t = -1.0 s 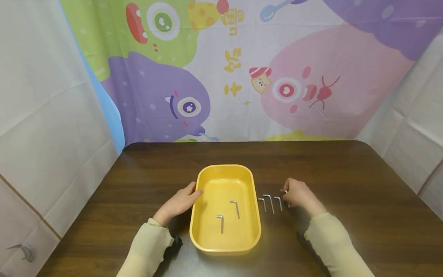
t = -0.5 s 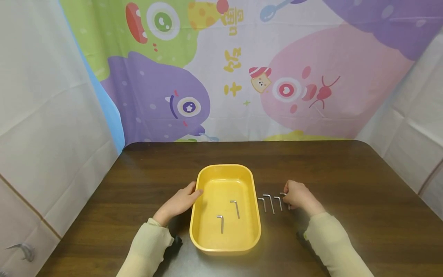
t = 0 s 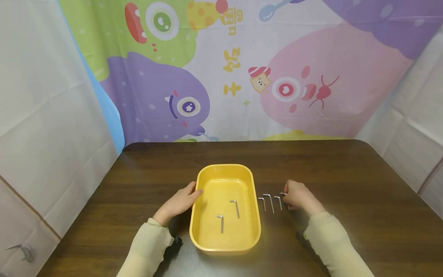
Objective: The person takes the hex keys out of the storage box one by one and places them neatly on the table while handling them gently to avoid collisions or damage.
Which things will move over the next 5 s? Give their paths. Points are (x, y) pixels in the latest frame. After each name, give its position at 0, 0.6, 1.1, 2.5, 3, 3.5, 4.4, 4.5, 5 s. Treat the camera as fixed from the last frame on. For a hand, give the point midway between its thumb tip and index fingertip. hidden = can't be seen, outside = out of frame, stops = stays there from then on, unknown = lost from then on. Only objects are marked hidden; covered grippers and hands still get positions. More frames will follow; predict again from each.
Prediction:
right hand: (282, 194) (279, 186) (266, 180) (228, 196) (230, 201) stops

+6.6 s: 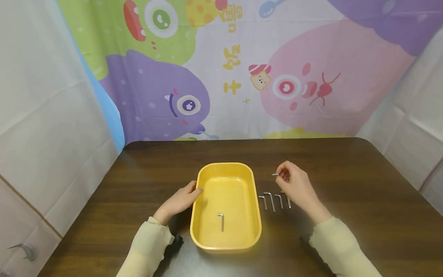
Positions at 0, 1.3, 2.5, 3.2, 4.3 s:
silver L-shaped hex key: (278, 175) (298, 201) stops
right hand: (274, 174) (292, 194) (290, 187) (269, 184) (222, 209)

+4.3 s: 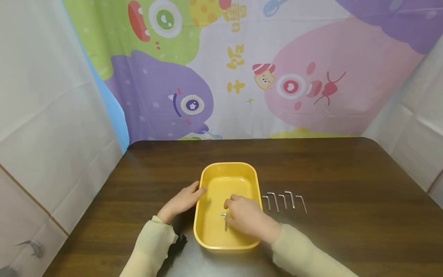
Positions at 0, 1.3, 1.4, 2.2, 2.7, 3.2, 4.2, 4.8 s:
silver L-shaped hex key: (226, 221) hidden hidden (228, 220) (242, 195) (268, 182) (305, 193) (306, 197)
right hand: (226, 209) (229, 218) (229, 219) (229, 216) (240, 194) (266, 181) (296, 185) (299, 189)

